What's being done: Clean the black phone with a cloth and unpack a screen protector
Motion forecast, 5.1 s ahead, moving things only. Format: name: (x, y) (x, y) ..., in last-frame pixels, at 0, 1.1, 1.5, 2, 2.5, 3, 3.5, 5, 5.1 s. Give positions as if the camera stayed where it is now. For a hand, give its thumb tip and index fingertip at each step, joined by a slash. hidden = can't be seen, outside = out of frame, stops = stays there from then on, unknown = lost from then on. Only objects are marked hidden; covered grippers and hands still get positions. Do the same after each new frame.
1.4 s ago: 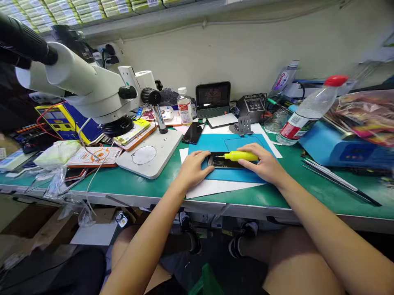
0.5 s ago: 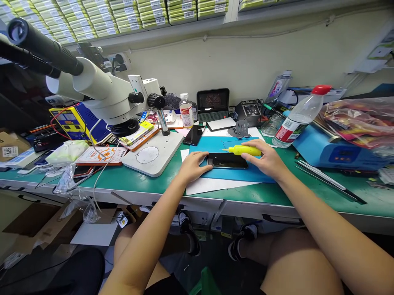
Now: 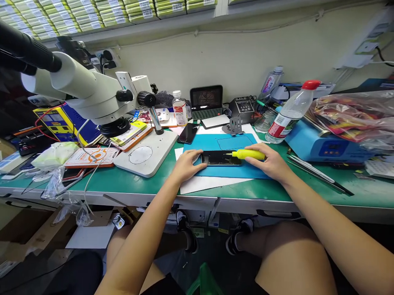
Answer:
yellow squeeze bottle: (249, 154) (263, 152) (279, 155) (335, 164) (341, 165) (349, 167) stops
small white cleaning cloth: hidden hidden hidden (192, 157) (197, 148) (221, 149) (219, 142) (227, 146) (227, 147)
left hand: (205, 164)/(203, 152) (205, 164)/(204, 152) (199, 155)/(200, 148) (186, 159)/(185, 162) (193, 148)/(192, 150) (216, 147)/(223, 146) (215, 140)/(219, 141) (221, 144)/(216, 144) (222, 144)/(218, 143)
right hand: (246, 157)/(245, 149) (259, 155)/(260, 147) (274, 157)/(273, 150) (324, 166)/(337, 160) unknown

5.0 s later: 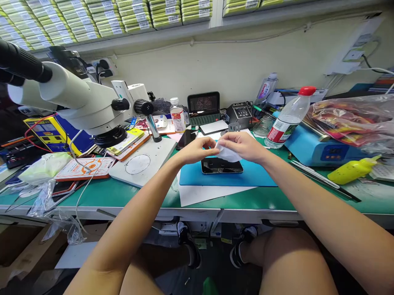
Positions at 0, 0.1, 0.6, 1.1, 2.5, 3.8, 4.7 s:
small white cleaning cloth: (227, 153) (227, 154) (223, 148) (217, 167) (211, 167) (231, 161) (236, 165)
left hand: (221, 151)/(216, 152) (222, 151)/(217, 150) (220, 151)/(220, 153) (200, 154)/(205, 155) (192, 155)/(198, 156) (192, 155)/(198, 156) (204, 161)/(204, 154)
right hand: (218, 143)/(217, 147) (219, 143)/(218, 147) (226, 152)/(223, 153) (214, 180)/(216, 162) (198, 189)/(206, 166) (217, 179)/(227, 160) (219, 184)/(230, 162)

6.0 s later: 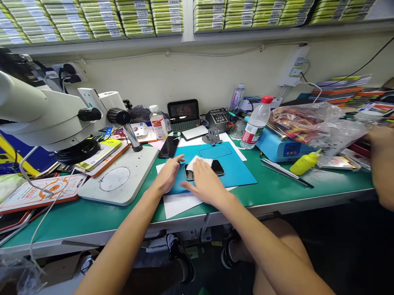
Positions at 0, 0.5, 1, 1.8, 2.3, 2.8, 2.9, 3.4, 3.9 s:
small white cleaning cloth: (197, 164) (210, 162) (206, 168) (191, 167) (196, 168) (194, 168) (198, 170) (191, 171) (189, 171)
left hand: (178, 162)/(185, 156) (178, 160)/(185, 157) (180, 160)/(188, 160) (184, 162)/(190, 161) (187, 165)/(191, 165) (187, 166)/(190, 169) (187, 166)/(189, 170) (177, 159)/(178, 167) (176, 160)/(178, 167)
right hand: (181, 184)/(196, 162) (193, 181)/(204, 161) (195, 189)/(202, 167) (179, 193)/(183, 168) (186, 192)/(189, 167) (183, 194)/(187, 170) (192, 191)/(192, 170) (180, 196)/(185, 172) (175, 193)/(182, 173)

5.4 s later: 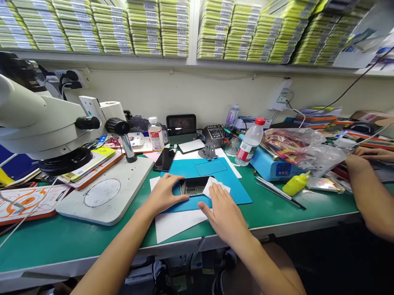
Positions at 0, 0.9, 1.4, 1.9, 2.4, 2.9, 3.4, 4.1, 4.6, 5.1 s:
small white cleaning cloth: (214, 188) (211, 189) (204, 187) (184, 183) (185, 181) (189, 181) (210, 184) (210, 182) (209, 179) (199, 178)
left hand: (187, 195)/(185, 178) (186, 195)/(183, 172) (183, 193)/(180, 169) (171, 184)/(180, 170) (172, 185)/(181, 176) (176, 184)/(182, 177) (180, 185)/(183, 176) (180, 185)/(183, 177) (178, 181)/(182, 177) (175, 177)/(180, 174)
right hand: (197, 201)/(208, 184) (193, 204)/(204, 185) (188, 203)/(199, 182) (166, 207)/(177, 181) (167, 209)/(177, 183) (176, 205)/(184, 181) (195, 203)/(205, 182) (199, 197)/(206, 181) (195, 194)/(205, 177) (182, 194)/(193, 176)

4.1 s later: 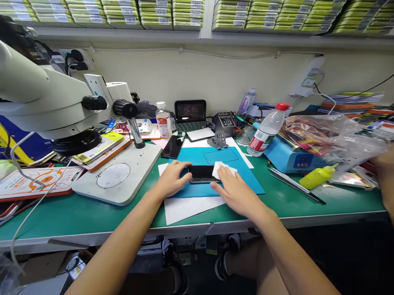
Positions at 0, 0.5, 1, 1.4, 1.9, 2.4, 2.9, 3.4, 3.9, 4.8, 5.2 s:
small white cleaning cloth: (222, 170) (220, 167) (210, 166) (199, 178) (198, 180) (208, 180) (215, 169) (219, 177) (206, 175) (201, 166) (203, 178)
left hand: (190, 172)/(193, 165) (187, 169)/(192, 165) (185, 164)/(189, 161) (181, 162)/(186, 159) (181, 163)/(187, 161) (182, 164)/(187, 163) (182, 164)/(187, 164) (180, 161)/(185, 162) stops
right hand: (209, 185)/(217, 170) (206, 182)/(215, 166) (192, 181)/(202, 164) (185, 199)/(190, 175) (183, 201)/(189, 178) (201, 202)/(201, 183) (200, 186)/(209, 168) (209, 194)/(215, 173) (191, 198)/(199, 173) (178, 181)/(199, 163) (190, 197)/(197, 174)

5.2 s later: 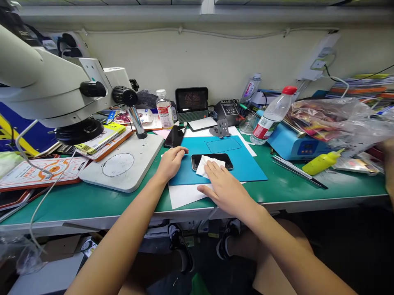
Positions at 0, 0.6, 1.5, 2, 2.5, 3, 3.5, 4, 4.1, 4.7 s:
small white cleaning cloth: (207, 166) (197, 159) (202, 166) (202, 166) (204, 167) (228, 166) (217, 161) (199, 164) (203, 159) (190, 139)
left hand: (183, 150)/(189, 153) (183, 150)/(189, 153) (184, 150)/(188, 152) (184, 151)/(189, 153) (185, 152)/(189, 153) (187, 154)/(190, 154) (190, 155)/(194, 154) (191, 154)/(195, 153) (199, 156)/(201, 151) (186, 133)/(189, 133)
right hand: (194, 183)/(201, 162) (184, 178)/(192, 159) (189, 186)/(197, 163) (187, 184)/(196, 162) (192, 183)/(198, 163) (210, 183)/(220, 163) (197, 174)/(209, 156) (203, 165)/(194, 166) (210, 154)/(200, 157) (223, 150)/(217, 135)

